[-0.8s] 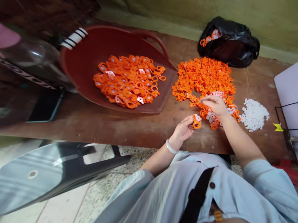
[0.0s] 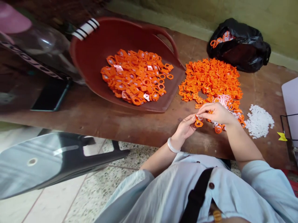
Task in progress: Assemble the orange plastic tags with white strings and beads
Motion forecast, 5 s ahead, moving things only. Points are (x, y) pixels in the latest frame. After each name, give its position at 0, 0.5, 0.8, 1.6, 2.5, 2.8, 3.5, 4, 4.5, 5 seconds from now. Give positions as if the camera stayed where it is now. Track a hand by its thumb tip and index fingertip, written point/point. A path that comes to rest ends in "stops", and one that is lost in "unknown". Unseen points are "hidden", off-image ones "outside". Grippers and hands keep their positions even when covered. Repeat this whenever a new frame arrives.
orange ring tag with white spool: (199, 121) (198, 121) (198, 120) (196, 119) (206, 128) (207, 127) (212, 131) (214, 133) stops
small orange plastic cover piece: hidden hidden hidden hidden hidden (214, 125) (223, 126) (220, 129) (218, 129) (216, 128)
left hand: (197, 117)/(197, 116) (197, 115)/(196, 116) (197, 116)/(197, 114) (194, 116)/(196, 113) (205, 124)/(206, 122) (205, 122)/(206, 122) (210, 125)/(211, 126) (212, 127)/(212, 128) (214, 127)/(214, 128) (212, 125)/(212, 127)
right hand: (199, 115)/(197, 117) (200, 118)/(196, 121) (204, 114)/(201, 114) (198, 99)/(196, 95) (211, 120)/(213, 119) (212, 125)/(209, 122) (225, 132)/(226, 132) (220, 135)/(221, 135) (222, 136)/(222, 135) (219, 133)/(219, 133)

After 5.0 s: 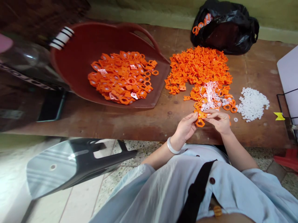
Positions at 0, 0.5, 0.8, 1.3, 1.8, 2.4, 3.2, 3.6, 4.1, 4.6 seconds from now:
orange ring tag with white spool: (200, 120) (201, 119) (203, 124) (205, 120) (200, 112) (208, 114) hidden hidden hidden hidden
small orange plastic cover piece: (203, 115) (203, 118) (205, 124) (204, 116) (198, 110) (206, 112) hidden hidden hidden hidden
left hand: (198, 113)/(199, 115) (201, 121)/(201, 116) (205, 127)/(202, 121) (205, 120)/(201, 113) (195, 112)/(192, 107) (201, 111)/(199, 105) (158, 114)/(142, 100) (183, 132)/(182, 123) (184, 138)/(189, 129) (185, 136)/(184, 127)
right hand: (205, 119)/(206, 120) (201, 123)/(201, 118) (203, 128)/(204, 124) (206, 111)/(204, 117) (207, 115)/(210, 117) (212, 113)/(216, 116) (241, 133)/(239, 132) (235, 134)/(234, 132) (237, 134)/(235, 133) (243, 113)/(240, 111)

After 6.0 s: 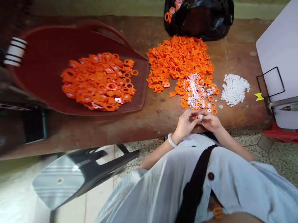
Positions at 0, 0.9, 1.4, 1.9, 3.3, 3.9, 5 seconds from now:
orange ring tag with white string and spool: (200, 116) (219, 101) (196, 109) (189, 111) (193, 113) (194, 114) (191, 114)
left hand: (200, 119)/(199, 113) (183, 119)/(186, 118) (196, 114)/(196, 107) (189, 110)/(189, 107) (191, 112)/(191, 111) (192, 114)/(192, 113) (190, 113)/(190, 110)
right hand: (202, 118)/(200, 114) (227, 99)/(222, 99) (198, 107)/(197, 111) (192, 112)/(192, 114) (194, 114)/(194, 117) (195, 115)/(195, 119) (189, 119)/(193, 122)

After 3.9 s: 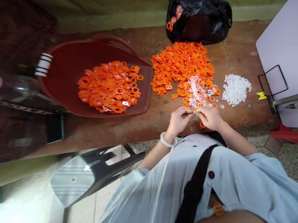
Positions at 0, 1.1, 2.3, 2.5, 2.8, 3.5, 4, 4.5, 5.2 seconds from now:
orange ring tag with white string and spool: (196, 114) (193, 114) (193, 123) (194, 114) (194, 118) (201, 123) (201, 124) (201, 124) (205, 110)
left hand: (193, 114)/(193, 113) (191, 113)/(191, 110) (193, 125)/(196, 121) (193, 114)/(194, 114) (195, 118)/(191, 117) (161, 84)/(160, 80) (173, 82)/(172, 81) (174, 84)/(176, 78) (192, 91)/(192, 87)
right hand: (196, 115)/(197, 119) (191, 119)/(195, 122) (192, 125)/(197, 124) (194, 117)/(199, 119) (193, 121)/(195, 122) (196, 124)/(194, 124) (196, 125)/(195, 125) (196, 125)/(195, 125) (202, 112)/(202, 109)

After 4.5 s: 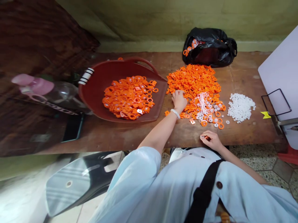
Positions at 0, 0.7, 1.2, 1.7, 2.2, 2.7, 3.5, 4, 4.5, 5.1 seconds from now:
orange ring tag with white string and spool: (207, 138) (212, 123) (206, 123) (204, 128) (201, 130) (201, 129) (206, 127) (205, 130) stops
left hand: (184, 98)/(186, 93) (200, 106)/(200, 102) (206, 128)/(206, 117) (201, 131)/(204, 123) (197, 127)/(202, 130) (199, 128)/(202, 129) (201, 125)/(202, 127) (202, 128)/(202, 129) (202, 130)/(203, 133) (203, 131)/(202, 132)
right hand: (202, 138)/(200, 138) (208, 126)/(209, 123) (207, 125)/(207, 119) (206, 131)/(205, 124) (204, 133)/(197, 128) (205, 132)/(198, 126) (208, 130)/(208, 127) (207, 133)/(204, 132) (207, 136)/(202, 136) (206, 134)/(207, 135)

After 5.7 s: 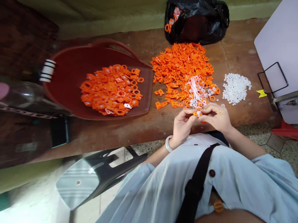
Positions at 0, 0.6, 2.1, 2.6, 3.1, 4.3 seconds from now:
orange ring tag with white string and spool: (198, 114) (197, 111) (197, 114) (197, 113) (193, 113) (181, 115)
left hand: (197, 116)/(195, 113) (197, 111)/(194, 112) (195, 109)/(191, 113) (196, 109)/(192, 113) (191, 109)/(189, 113) (177, 111)/(176, 111)
right hand: (195, 118)/(202, 117) (201, 110)/(202, 111) (198, 109)/(196, 111) (199, 108)/(195, 111) (195, 112)/(189, 111) (179, 110)/(182, 110)

